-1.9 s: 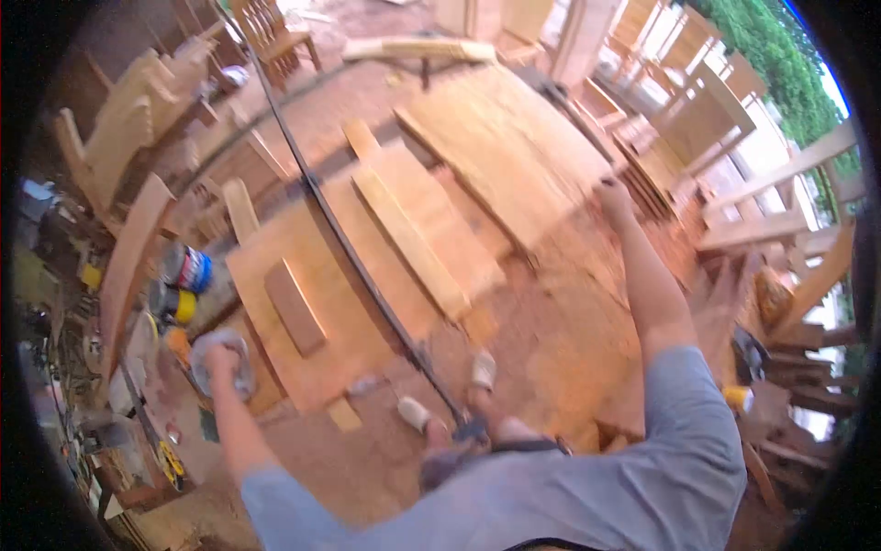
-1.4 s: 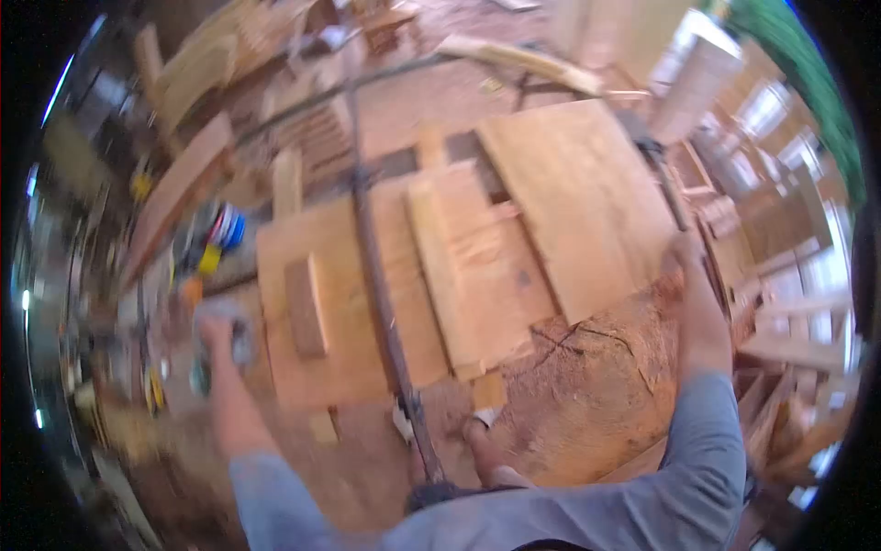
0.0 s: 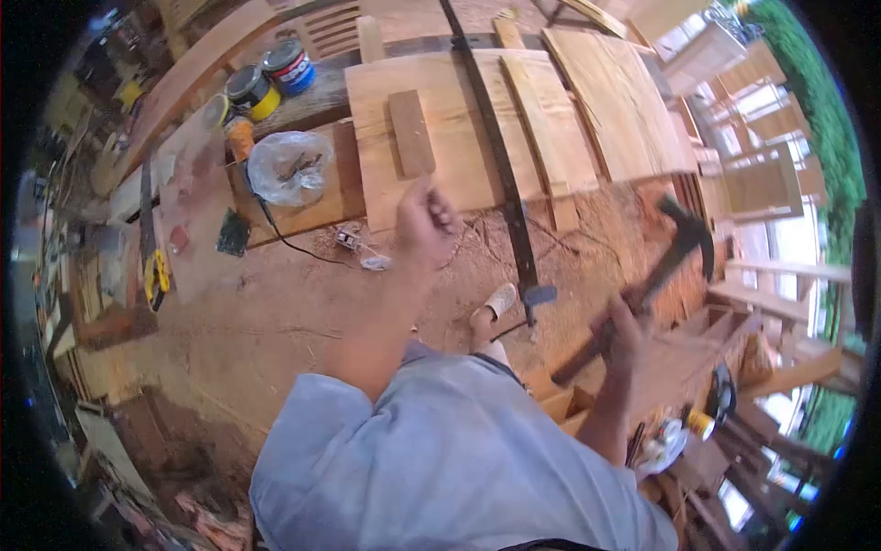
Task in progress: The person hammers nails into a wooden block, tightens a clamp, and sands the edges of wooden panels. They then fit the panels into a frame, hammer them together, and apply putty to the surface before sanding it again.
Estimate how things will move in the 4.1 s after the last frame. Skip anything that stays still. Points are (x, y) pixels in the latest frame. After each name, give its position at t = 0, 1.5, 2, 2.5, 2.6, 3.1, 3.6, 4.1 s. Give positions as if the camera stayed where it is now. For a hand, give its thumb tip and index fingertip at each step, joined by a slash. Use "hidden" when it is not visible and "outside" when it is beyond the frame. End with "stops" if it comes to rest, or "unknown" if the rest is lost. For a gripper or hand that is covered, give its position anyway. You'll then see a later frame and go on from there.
claw hammer with wooden handle: (647, 287) (446, 137) (446, 133) (453, 136) (458, 127) (436, 131) (425, 82) (429, 66)
left hand: (421, 173)/(428, 204) (373, 92)/(375, 95) (390, 97)/(389, 100) (389, 89)/(392, 90) (392, 79)/(397, 79) (411, 95)/(417, 95) (415, 102)/(421, 98) (415, 105)/(420, 104)
right hand: (614, 297)/(619, 294) (427, 180)/(454, 177) (433, 175)/(456, 175) (439, 174)/(461, 173) (445, 163)/(466, 164) (434, 201)/(444, 205) (441, 146)/(455, 149) (437, 150)/(453, 148)

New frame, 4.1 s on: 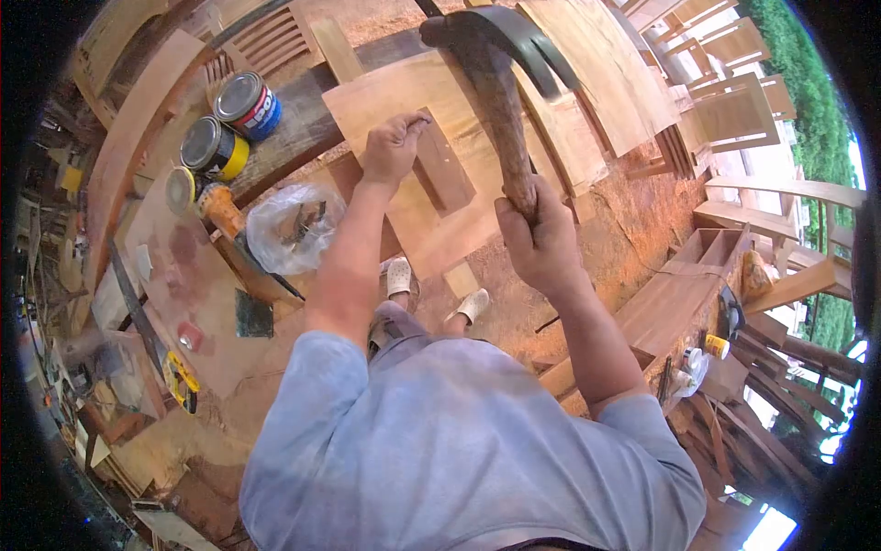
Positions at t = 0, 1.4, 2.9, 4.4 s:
claw hammer with wooden handle: (507, 131) (489, 163) (504, 165) (534, 232)
left hand: (420, 126)/(425, 123) (450, 169)/(422, 182) (436, 165)/(423, 182) (438, 197)/(430, 197)
right hand: (500, 205)/(510, 195) (496, 204)/(502, 193) (497, 199)/(500, 193) (511, 222)/(508, 218)

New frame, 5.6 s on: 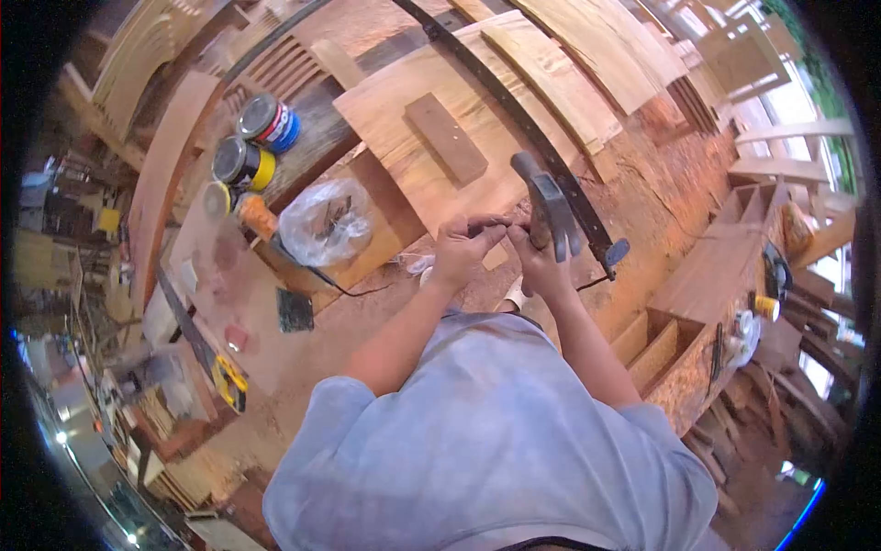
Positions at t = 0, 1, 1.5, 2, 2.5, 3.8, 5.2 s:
claw hammer with wooden handle: (541, 220) (525, 237) (521, 225) (561, 213) (641, 291) (657, 293) (599, 247)
left hand: (501, 226)/(505, 222) (464, 164)/(471, 161) (469, 164)/(469, 167) (430, 142)/(424, 156) (450, 156)/(435, 173) (448, 153)/(436, 171) (427, 156)/(426, 170)
right hand: (511, 230)/(515, 223) (511, 264)/(510, 268) (504, 250)/(511, 253) (525, 249)/(521, 242) (543, 267)/(541, 257) (554, 240)/(546, 247) (583, 291)/(588, 286)

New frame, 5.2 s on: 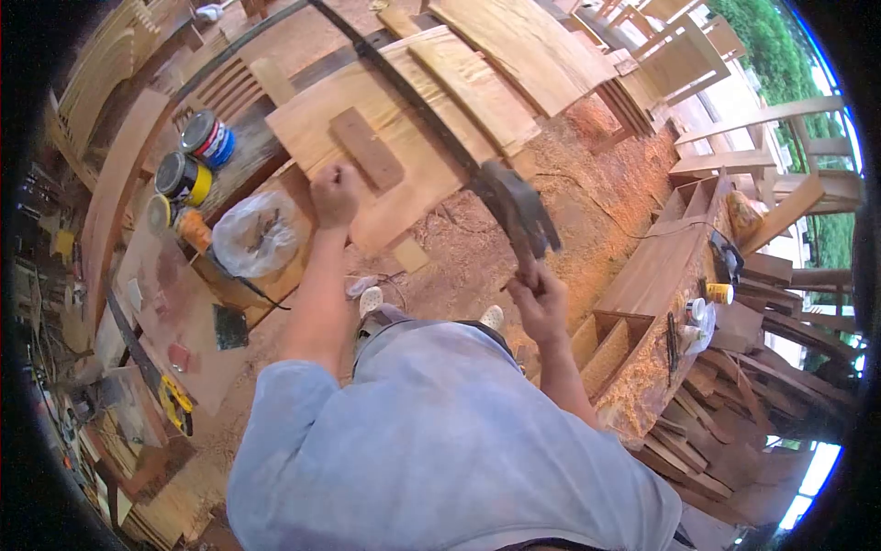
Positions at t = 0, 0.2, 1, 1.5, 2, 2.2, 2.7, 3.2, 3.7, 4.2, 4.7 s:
claw hammer with wooden handle: (523, 241) (609, 285) (623, 221) (589, 130) (566, 66) (567, 64) (567, 64) (567, 64) (550, 66) (521, 22) outside
thin metal nail: hidden hidden hidden hidden hidden (547, 86) (531, 69) (516, 71) (405, 49) (412, 53) (414, 53)
left hand: (347, 164)/(347, 178) (384, 193)/(391, 205) (503, 126)/(472, 133) (491, 120)/(466, 130) (536, 110)/(532, 102) (548, 86)/(545, 78) (533, 74)/(527, 78) (507, 72)/(507, 73) (408, 53)/(403, 54) (411, 55)/(408, 53) (416, 54)/(412, 56)
right hand: (507, 283)/(513, 278) (601, 293)/(607, 291) (635, 235)/(639, 237) (608, 145)/(607, 145) (563, 67)/(556, 59) (561, 87)/(554, 90) (537, 69)/(541, 84) (543, 62)/(539, 69) (562, 77)/(561, 70) (523, 27)/(519, 33) (496, 11)/(494, 15)

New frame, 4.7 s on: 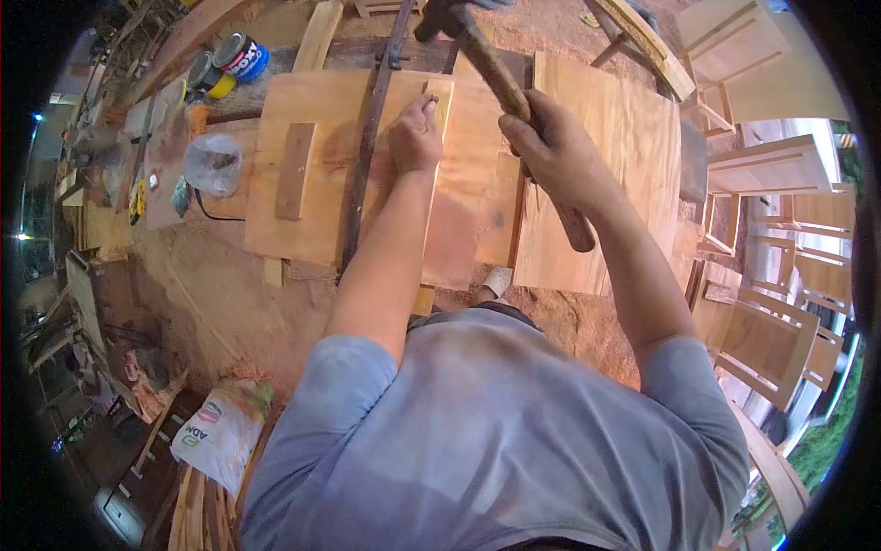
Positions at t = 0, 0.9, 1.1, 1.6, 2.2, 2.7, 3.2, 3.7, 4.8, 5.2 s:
claw hammer with wooden handle: (512, 103) (516, 95) (508, 121) (509, 103) (504, 112) (569, 183) (594, 210) stops
left hand: (430, 104)/(431, 101) (433, 100)/(434, 98) (432, 100)/(433, 97) (431, 99)/(433, 98) (433, 99)/(434, 96) (415, 101)/(415, 97) (416, 224)/(390, 207) (414, 280)/(389, 246) (423, 275)/(389, 253) (413, 262)/(381, 249)
right hand: (505, 127)/(512, 130) (504, 118)/(512, 126) (496, 130)/(511, 133) (499, 124)/(508, 133) (500, 120)/(514, 128) (555, 200)/(559, 203) (581, 213)/(580, 210) stops

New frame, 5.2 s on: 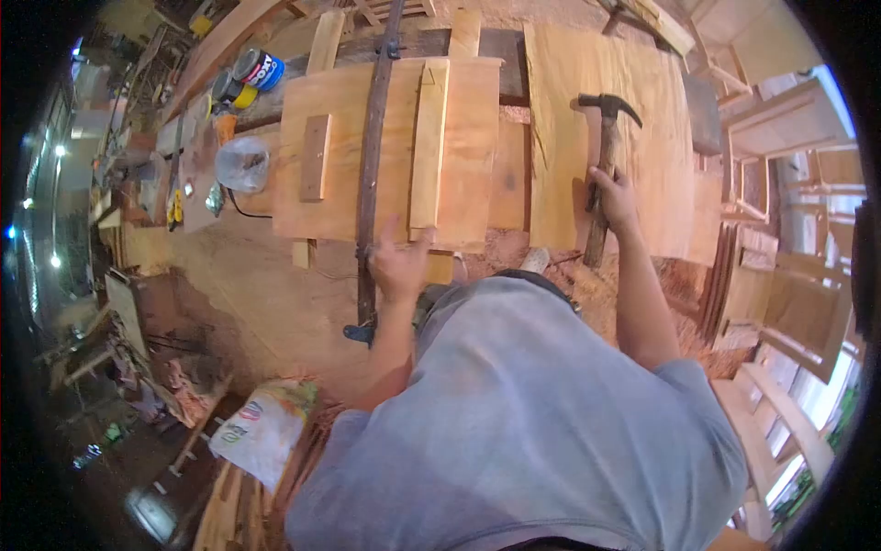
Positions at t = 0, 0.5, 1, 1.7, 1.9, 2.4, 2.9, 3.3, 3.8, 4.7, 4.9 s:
claw hammer with wooden handle: (606, 165) (606, 153) (489, 67) (500, 51) outside (436, 18) outside (452, 23) (495, 37) (531, 7) (491, 69)
long pale wooden strip: (429, 143) (435, 108) stops
left hand: (426, 228)/(395, 219) (423, 116)/(422, 128) (423, 118)/(424, 130) (428, 122)/(426, 127) (427, 116)/(423, 129) stops
right hand: (593, 171)/(592, 172) (594, 155)/(597, 160) (485, 80)/(497, 84) (486, 54)/(497, 61) outside (440, 15)/(423, 10) (448, 1)/outside (472, 33)/(465, 17) (474, 44)/(484, 42) outside (483, 71)/(499, 78)

